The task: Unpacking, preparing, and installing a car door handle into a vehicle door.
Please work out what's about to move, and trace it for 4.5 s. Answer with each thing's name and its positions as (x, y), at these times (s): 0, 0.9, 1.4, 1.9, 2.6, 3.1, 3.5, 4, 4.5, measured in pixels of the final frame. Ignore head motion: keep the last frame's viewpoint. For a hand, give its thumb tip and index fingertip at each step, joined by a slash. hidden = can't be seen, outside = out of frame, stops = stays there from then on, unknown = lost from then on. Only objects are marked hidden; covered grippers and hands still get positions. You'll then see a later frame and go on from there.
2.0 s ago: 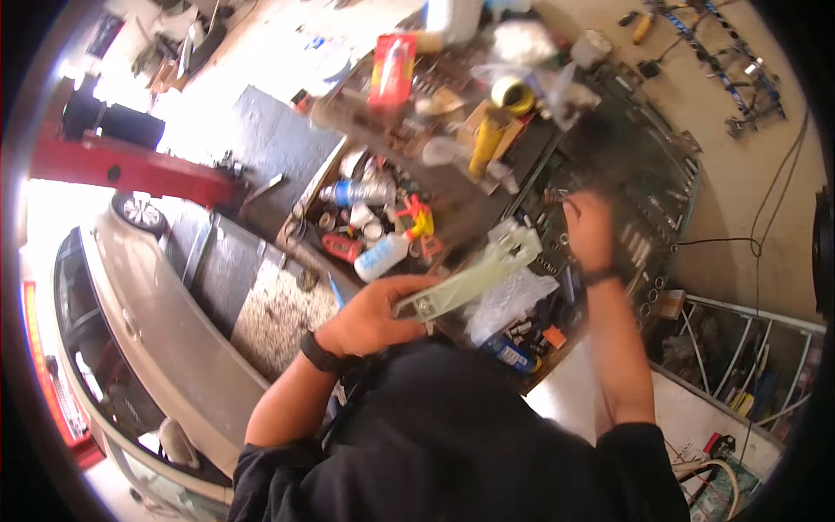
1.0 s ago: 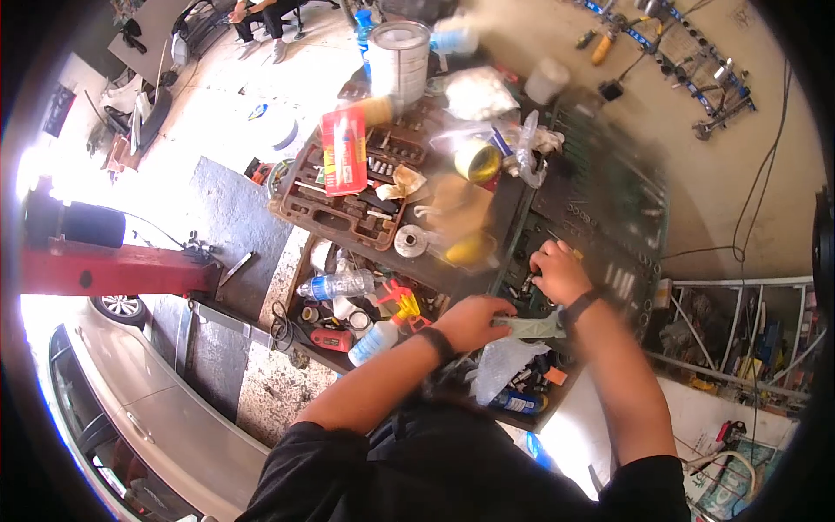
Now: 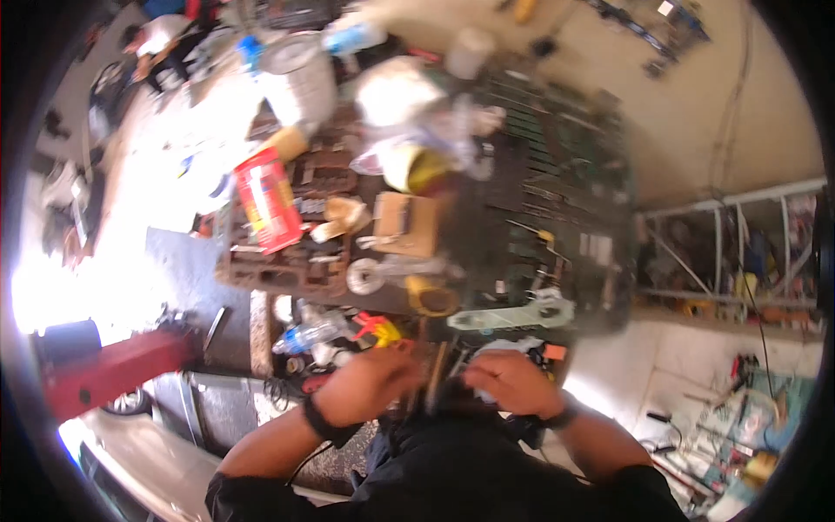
pale green plastic door handle bracket: (513, 316) (513, 316) (513, 316) (513, 316) (513, 316) (513, 316) (513, 316) (524, 324) (549, 461)
small metal socket bit holder: hidden hidden hidden hidden (520, 398) (515, 412) (558, 409) (625, 412) hidden
small metal screwdriver bit: hidden hidden hidden hidden hidden (500, 412) (554, 410) hidden hidden
left hand: (407, 375)/(408, 366) (323, 181)/(311, 178) (321, 158)/(315, 158) (315, 151)/(311, 155) (268, 200)/(269, 193) (488, 417)/(487, 408) (548, 418)/(546, 403) (507, 338)/(518, 318) (511, 480)/(521, 465)
right hand: (471, 375)/(473, 375) (515, 399)/(509, 392) (524, 400)/(518, 394) (524, 399)/(518, 392) (524, 404)/(518, 397) (520, 421)/(519, 410) (565, 415)/(561, 412) (617, 421)/(618, 410) (582, 447)/(564, 430)

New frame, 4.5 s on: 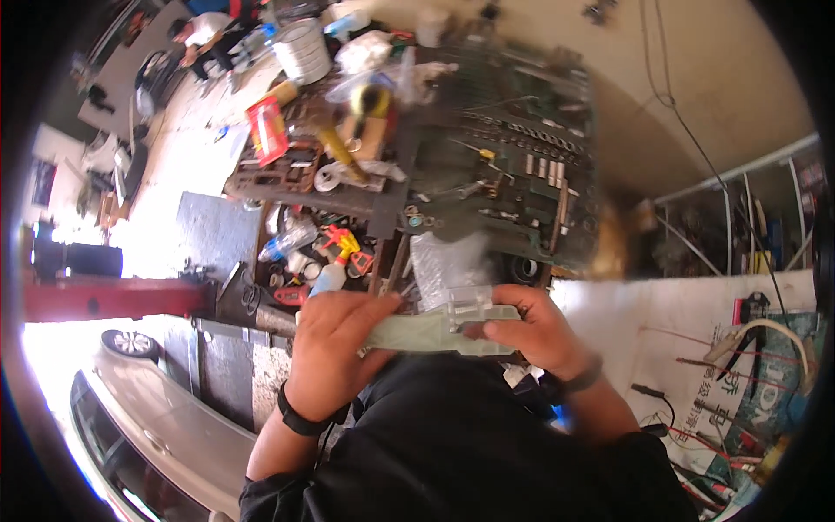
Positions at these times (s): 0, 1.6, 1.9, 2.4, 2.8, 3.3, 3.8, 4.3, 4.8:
pale green plastic door handle bracket: (437, 331) (248, 520) (218, 489) (177, 479) (147, 454) (114, 411) (93, 383) (77, 352) (64, 333)
left hand: (389, 347)/(386, 304) outside/(219, 519) (216, 512)/(206, 498) (182, 498)/(180, 490) (155, 470)/(155, 464) (119, 435)/(124, 429) (97, 401)/(100, 397) (78, 362)/(80, 357) (63, 338)/(68, 330)
right hand: (486, 331)/(467, 307) (278, 513)/(247, 479) (233, 478)/(219, 456) (166, 460)/(162, 448) (135, 446)/(130, 426) (98, 382)/(108, 385) (86, 365)/(89, 364) (73, 341)/(76, 340) (61, 335)/(62, 326)

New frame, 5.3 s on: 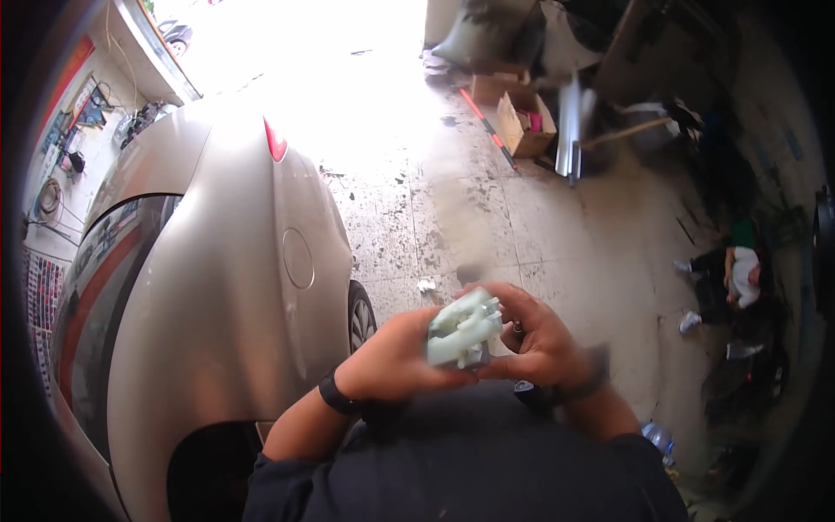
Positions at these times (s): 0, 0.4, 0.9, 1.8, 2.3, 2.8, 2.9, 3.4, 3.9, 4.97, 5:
pale green plastic door handle bracket: (462, 330) (434, 139) (384, 31) (289, 1) (239, 10) (183, 43) (174, 48) (128, 93) (95, 148) (67, 255) (66, 258)
small metal socket bit holder: (518, 331) (470, 123) (408, 19) hidden hidden hidden hidden hidden hidden (61, 261) (61, 263)
left hand: (470, 385)/(474, 318) (447, 162)/(445, 126) (385, 36)/(394, 28) outside/(293, 1) (244, 6)/(241, 11) (190, 36)/(182, 45) (181, 41)/(174, 50) (136, 85)/(127, 96) (102, 141)/(96, 154) (67, 244)/(68, 261) (66, 248)/(67, 264)
right hand: (479, 378)/(470, 289) (451, 161)/(436, 109) (390, 37)/(386, 21) outside (245, 4)/(234, 11) (189, 35)/(178, 46) (178, 40)/(169, 51) (134, 84)/(123, 97) (97, 136)/(90, 150) (61, 256)/(62, 263) (61, 258)/(62, 265)

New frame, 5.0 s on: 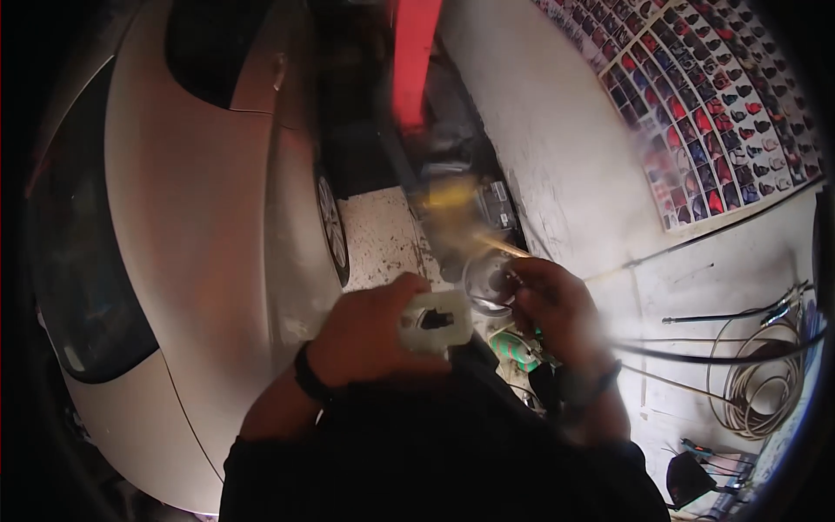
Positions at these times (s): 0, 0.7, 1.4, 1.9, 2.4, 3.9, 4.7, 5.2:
pale green plastic door handle bracket: (431, 322) (369, 104) (334, 42) (343, 37) (355, 23) (354, 20) (359, 20) (365, 18)
small metal socket bit holder: (514, 279) (433, 94) (385, 28) (372, 16) (382, 4) (378, 6) hidden hidden
small metal screwdriver bit: (506, 271) (425, 96) (378, 31) (364, 20) (372, 8) hidden hidden hidden
left hand: (443, 365)/(423, 294) (406, 119)/(380, 91) (354, 32)/(345, 38) (347, 32)/(345, 39) (358, 16)/(354, 29) (358, 13)/(354, 27) (362, 12)/(359, 28) (367, 11)/(363, 26)
right hand: (519, 299)/(504, 271) (437, 93)/(436, 91) (384, 25)/(387, 25) (370, 16)/(372, 15) (378, 5)/(379, 4) (375, 7)/(376, 8) (375, 10)/(379, 17) (377, 7)/(383, 15)

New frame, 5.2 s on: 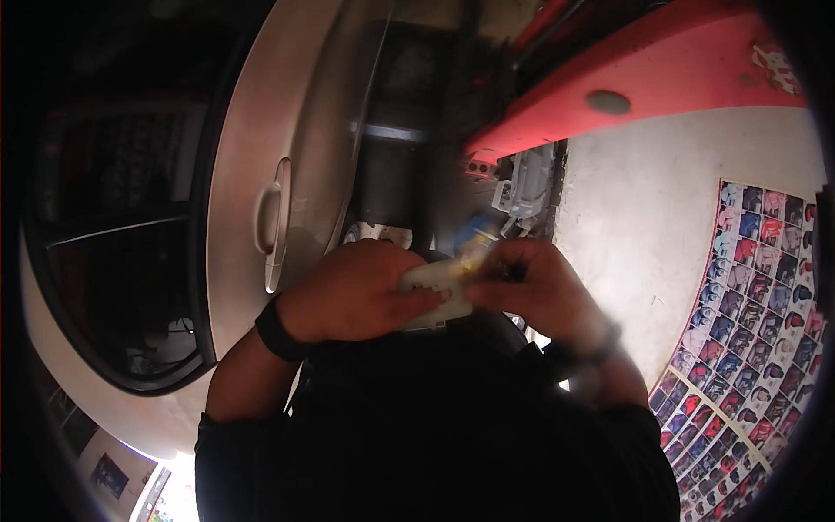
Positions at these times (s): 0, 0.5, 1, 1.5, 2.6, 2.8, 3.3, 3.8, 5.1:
pale green plastic door handle bracket: (431, 294) (460, 268) (448, 210) (437, 138) outside outside outside hidden outside
small metal socket bit holder: hidden hidden (504, 174) (501, 128) hidden hidden hidden hidden hidden
left hand: (439, 298)/(421, 294) (452, 279)/(449, 249) (443, 246)/(438, 191) (426, 167)/(427, 133) outside outside unknown
right hand: (468, 292)/(475, 285) (497, 266)/(497, 257) (494, 207)/(488, 204) (481, 149)/(481, 151) outside outside outside outside outside

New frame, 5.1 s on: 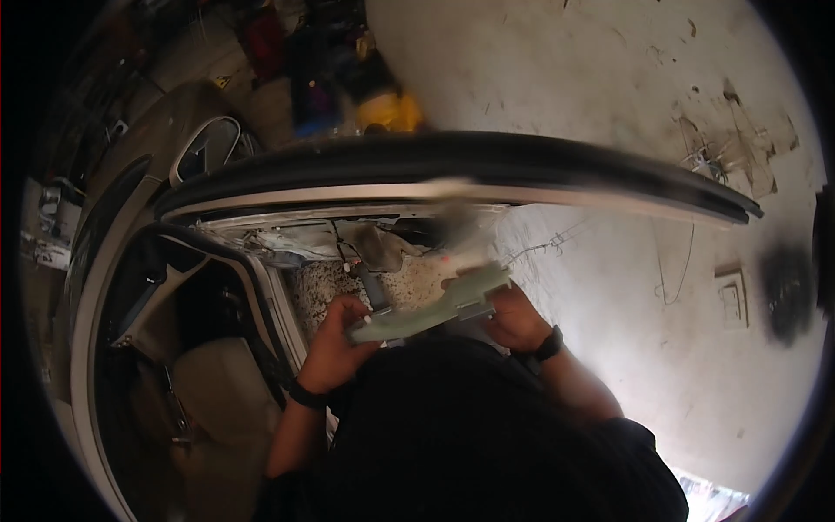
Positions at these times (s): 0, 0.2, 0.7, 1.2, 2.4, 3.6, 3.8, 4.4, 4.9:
pale green plastic door handle bracket: (431, 313) (443, 320) (436, 293) (388, 271) hidden (404, 320) (470, 316) (527, 304) (529, 324)
beige car door with exposed inner panel: (372, 215) (372, 215) (372, 215) (402, 229) (374, 200) (359, 217) stops
left hand: (377, 340)/(366, 315) (401, 352)/(395, 325) (409, 337)/(404, 325) (373, 304)/(366, 294) (386, 272)/(381, 254) (374, 320)/(378, 312) (433, 316)/(437, 308) (430, 254)/(431, 246) (460, 204)/(469, 201)
right hand: (473, 295)/(459, 275) (478, 313)/(461, 296) (461, 284)/(451, 281) (571, 209)/(581, 180) (606, 229)/(596, 221) (568, 273)/(558, 259) (531, 317)/(511, 292) (547, 331)/(542, 313) (550, 340)/(544, 335)

